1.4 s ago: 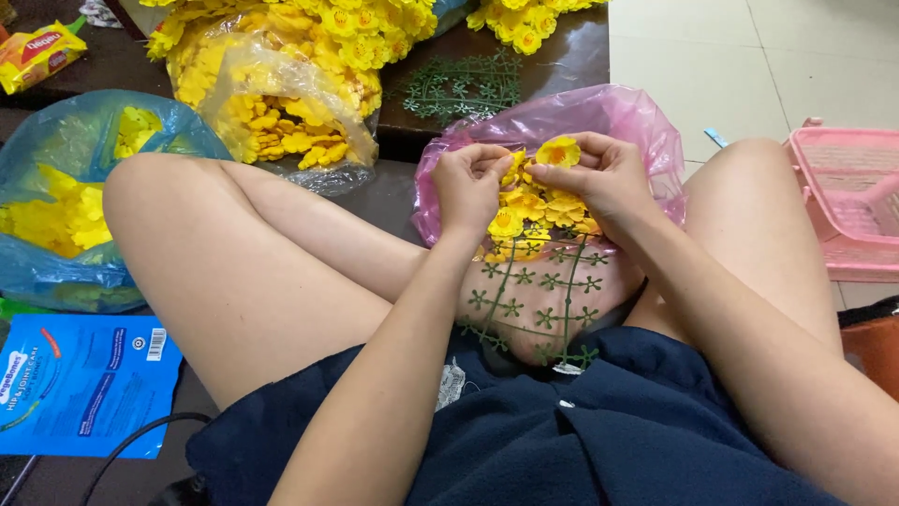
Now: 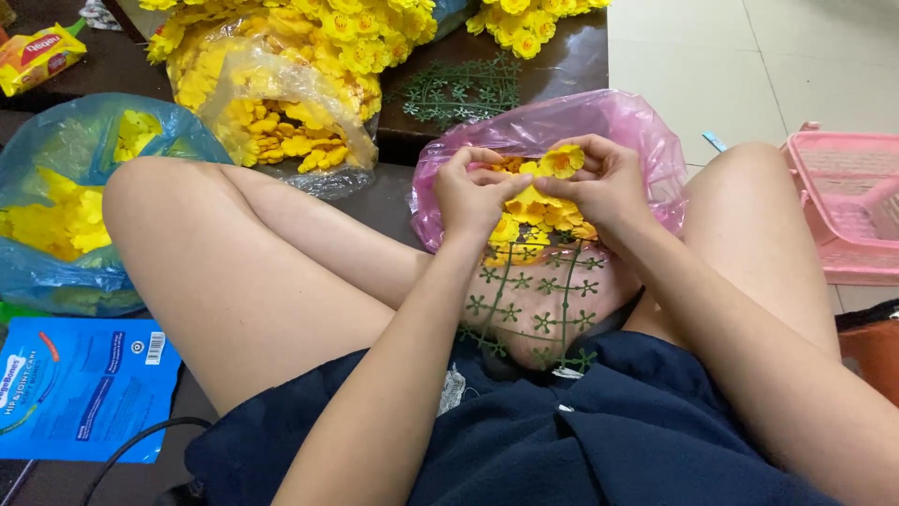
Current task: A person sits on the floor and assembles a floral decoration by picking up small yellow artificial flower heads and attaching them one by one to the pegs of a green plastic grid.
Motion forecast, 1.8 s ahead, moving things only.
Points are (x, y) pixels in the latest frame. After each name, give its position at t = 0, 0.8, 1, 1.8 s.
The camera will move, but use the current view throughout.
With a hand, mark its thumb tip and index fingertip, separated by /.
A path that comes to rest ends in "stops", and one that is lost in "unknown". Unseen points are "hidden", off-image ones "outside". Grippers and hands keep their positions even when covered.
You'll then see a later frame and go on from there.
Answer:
yellow artificial flower head: (560, 160) (519, 162) (525, 167) (533, 168)
left hand: (525, 179)/(496, 160) (504, 156)/(499, 150) (513, 153)/(510, 154) (526, 160)/(524, 157)
right hand: (541, 188)/(561, 151) (536, 174)/(538, 141) (535, 188)/(543, 168) (532, 186)/(545, 163)

